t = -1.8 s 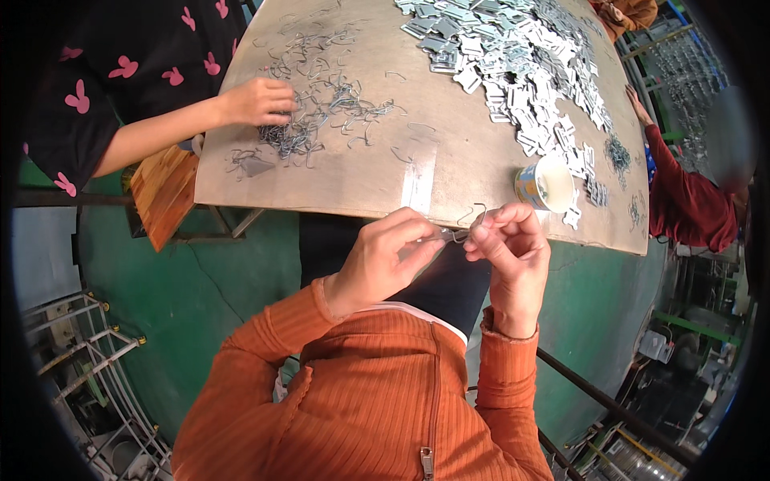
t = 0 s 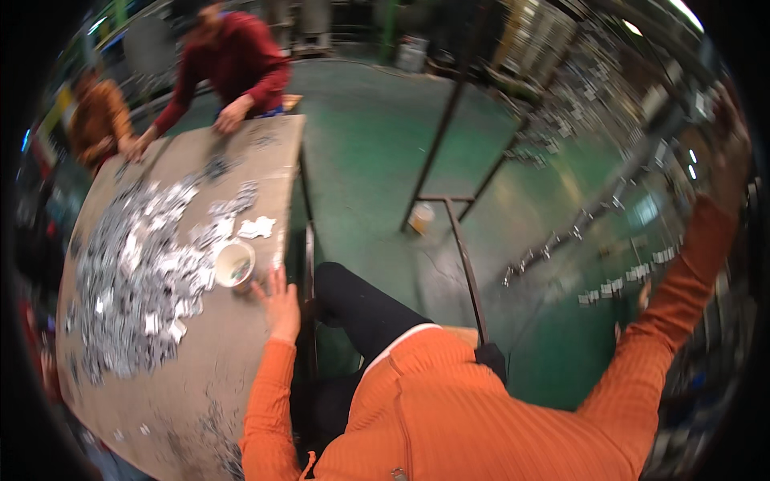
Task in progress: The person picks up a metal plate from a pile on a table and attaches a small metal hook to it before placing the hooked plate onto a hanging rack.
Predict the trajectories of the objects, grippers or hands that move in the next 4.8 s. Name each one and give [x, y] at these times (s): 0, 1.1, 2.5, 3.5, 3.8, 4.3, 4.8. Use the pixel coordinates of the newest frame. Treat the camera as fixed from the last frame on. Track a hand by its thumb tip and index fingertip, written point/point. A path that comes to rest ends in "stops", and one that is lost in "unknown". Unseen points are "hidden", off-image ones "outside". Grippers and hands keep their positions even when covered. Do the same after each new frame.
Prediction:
chain of hooked metal plates: [608, 202] [682, 254] hidden hidden hidden hidden hidden
left hand: [292, 295]/[290, 289] [274, 304]/[281, 297] [315, 288]/[312, 283] [248, 429]/[249, 422] [200, 376]/[186, 371] [185, 370]/[176, 368] [205, 328]/[190, 330]

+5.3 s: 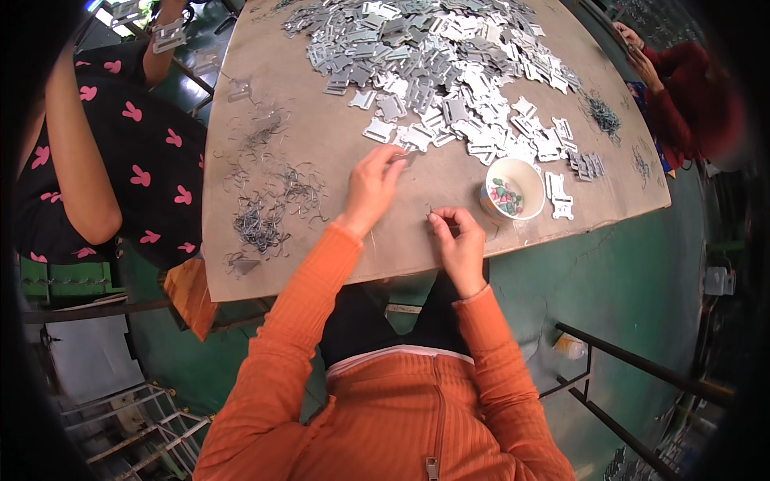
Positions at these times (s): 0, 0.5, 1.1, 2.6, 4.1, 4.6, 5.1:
chain of hooked metal plates: [407, 156] [410, 218] [436, 220] [329, 228] [263, 263] [277, 266] [279, 261]
slotted metal plate: hidden hidden hidden [306, 181] [253, 248] [264, 247] [268, 245]
left hand: [404, 164]/[402, 153] [400, 224]/[396, 216] [404, 186]/[402, 178] [304, 191]/[292, 159] [251, 257]/[234, 233] [261, 257]/[245, 233] [263, 254]/[248, 231]
right hand: [435, 216]/[439, 212] [421, 207]/[418, 207] [447, 200]/[448, 201] [343, 210]/[349, 207] [353, 187]/[354, 179] [375, 202]/[379, 196] [346, 165]/[348, 159]

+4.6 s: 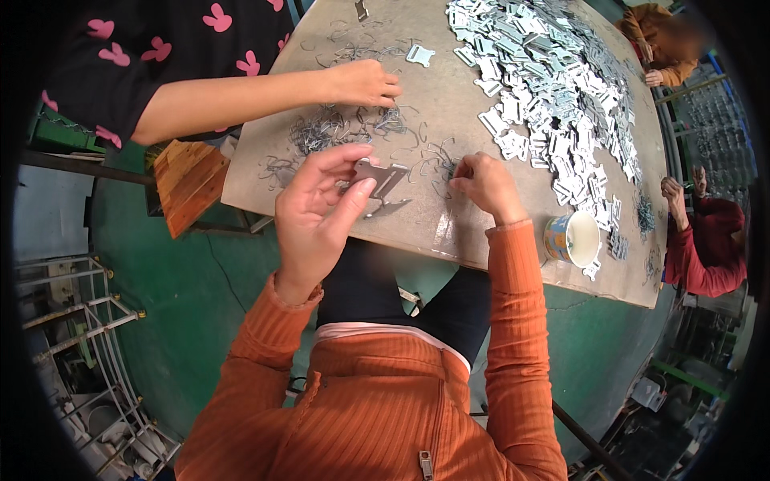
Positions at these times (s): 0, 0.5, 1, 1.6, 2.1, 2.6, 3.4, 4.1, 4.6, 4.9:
chain of hooked metal plates: [387, 208] [393, 203] [446, 220] [506, 209] [546, 227] [554, 289] [486, 300] [466, 279] [460, 298] [460, 299]
slotted metal plate: [380, 178] [387, 179] [452, 193] [508, 206] [554, 225] [559, 290] hidden hidden hidden hidden
slotted metal plate: hidden hidden hidden hidden hidden hidden [486, 293] [471, 279] [460, 298] [460, 299]
left hand: [367, 187]/[365, 150] [372, 185]/[370, 150] [440, 198]/[443, 168] [502, 214]/[503, 198] [521, 196]/[524, 180] [503, 144]/[502, 132] [503, 275]/[502, 273] [469, 294]/[479, 272] [458, 304]/[463, 293] [458, 306]/[463, 296]
right hand: [455, 182]/[459, 179] [440, 132]/[444, 127] [503, 165]/[496, 159] [540, 205]/[536, 201] [578, 220]/[577, 215] [571, 293]/[575, 289] [502, 300]/[507, 298] [463, 302]/[471, 300] [471, 161]/[473, 159] [458, 142]/[458, 138]

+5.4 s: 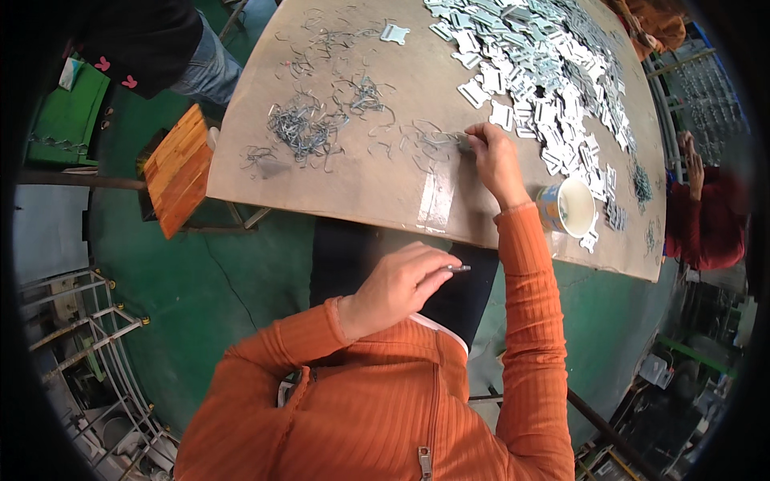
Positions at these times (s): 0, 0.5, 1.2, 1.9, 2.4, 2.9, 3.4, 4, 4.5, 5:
chain of hooked metal plates: [455, 268] [458, 262] [464, 266] [449, 264] [438, 274] [447, 275] [437, 270] [441, 268] [455, 271] [477, 268]
slotted metal plate: [474, 93] [474, 93] [474, 93] [466, 100] [464, 116] [457, 244] [441, 269] [443, 268] [453, 271] [487, 273]
left hand: [446, 273]/[455, 262] [447, 269]/[455, 254] [465, 120]/[454, 103] [455, 105]/[462, 83] [457, 117]/[453, 108] [450, 246]/[445, 238] [434, 277]/[425, 268] [435, 273]/[433, 267] [449, 276]/[448, 268] [485, 150]/[480, 139]
right hand: [469, 137]/[470, 134] [478, 254]/[474, 261] [477, 277]/[481, 279] [454, 269]/[458, 270] [445, 276]/[451, 278] [453, 277]/[459, 280] [464, 200]/[466, 197] [459, 183]/[465, 183] [487, 263]/[503, 263] [496, 292]/[511, 308]

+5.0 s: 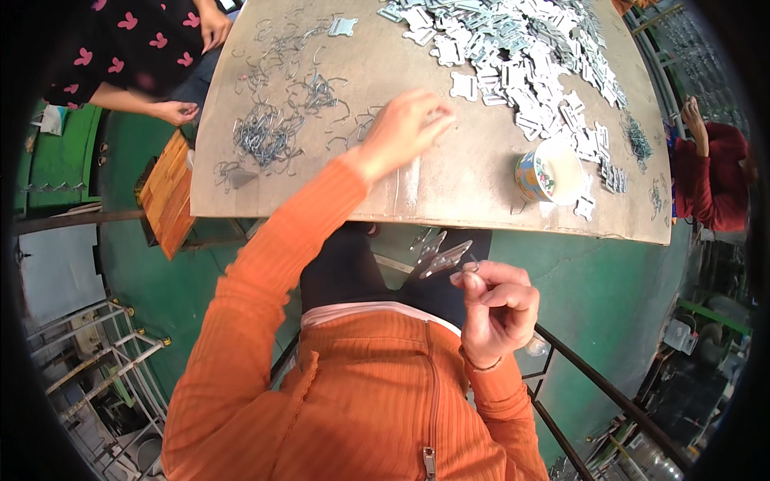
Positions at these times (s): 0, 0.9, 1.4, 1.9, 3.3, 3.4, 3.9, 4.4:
chain of hooked metal plates: [438, 254] [427, 252] [404, 244] [413, 260] [424, 250] [427, 248] [423, 242] [418, 252]
slotted metal plate: [464, 85] [431, 213] [399, 243] [407, 259] [435, 254] [437, 253] hidden hidden
slotted metal plate: hidden hidden hidden hidden [445, 52] [444, 52] [431, 164] [420, 230]
left hand: [447, 124]/[441, 113] [426, 222]/[440, 192] [408, 252]/[420, 233] [414, 267]/[419, 253] [448, 66]/[434, 43] [447, 63]/[435, 40] [420, 167]/[430, 140] [400, 235]/[427, 203]
right hand: [463, 277]/[482, 295] [438, 267]/[460, 279] [458, 209]/[462, 205] [384, 115]/[382, 113] [442, 278]/[461, 283] [438, 278]/[457, 284] [436, 262]/[449, 269] [429, 265]/[439, 270]

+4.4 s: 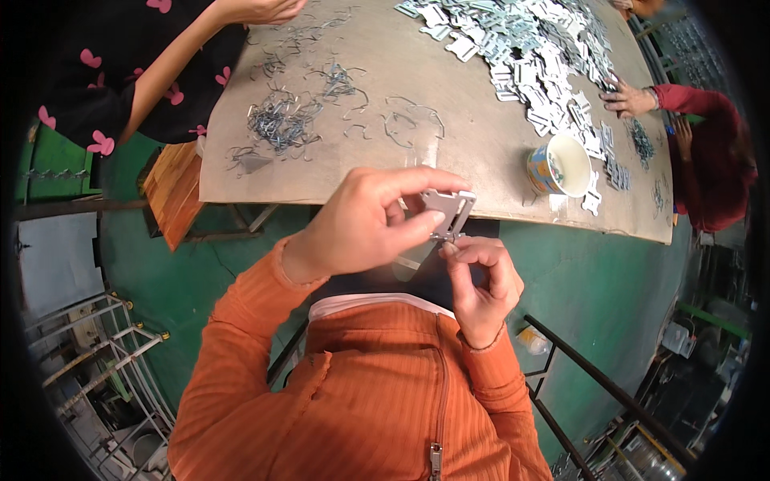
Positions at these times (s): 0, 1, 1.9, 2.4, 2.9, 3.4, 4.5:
chain of hooked metal plates: [443, 236] [438, 252] [462, 239] [445, 241] [441, 227] [441, 229] [438, 252]
slotted metal plate: [448, 213] [437, 252] [462, 239] [454, 245] hidden hidden hidden
slotted metal plate: hidden hidden hidden [457, 45] [451, 171] [445, 210] [438, 252]
left hand: [427, 217]/[455, 187] [431, 257]/[440, 244] [445, 243]/[454, 226] [462, 54]/[444, 41] [451, 181]/[450, 161] [441, 222]/[440, 205] [435, 258]/[436, 246]
right hand: [450, 250]/[462, 254] [416, 121]/[423, 117] [476, 237]/[496, 237] [454, 261]/[475, 266] [455, 245]/[474, 253] [442, 248]/[456, 254] [385, 77]/[389, 71]

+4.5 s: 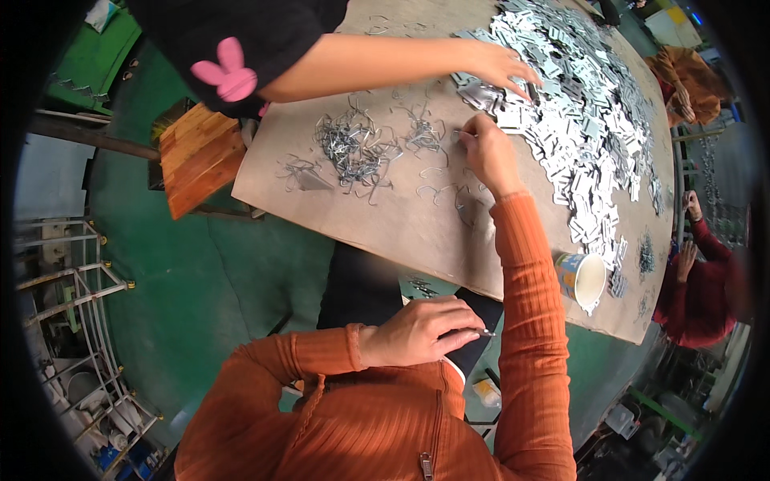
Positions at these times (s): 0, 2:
chain of hooked metal plates: [475, 333] outside
left hand: [471, 337]/[476, 328] [508, 273]/[543, 269]

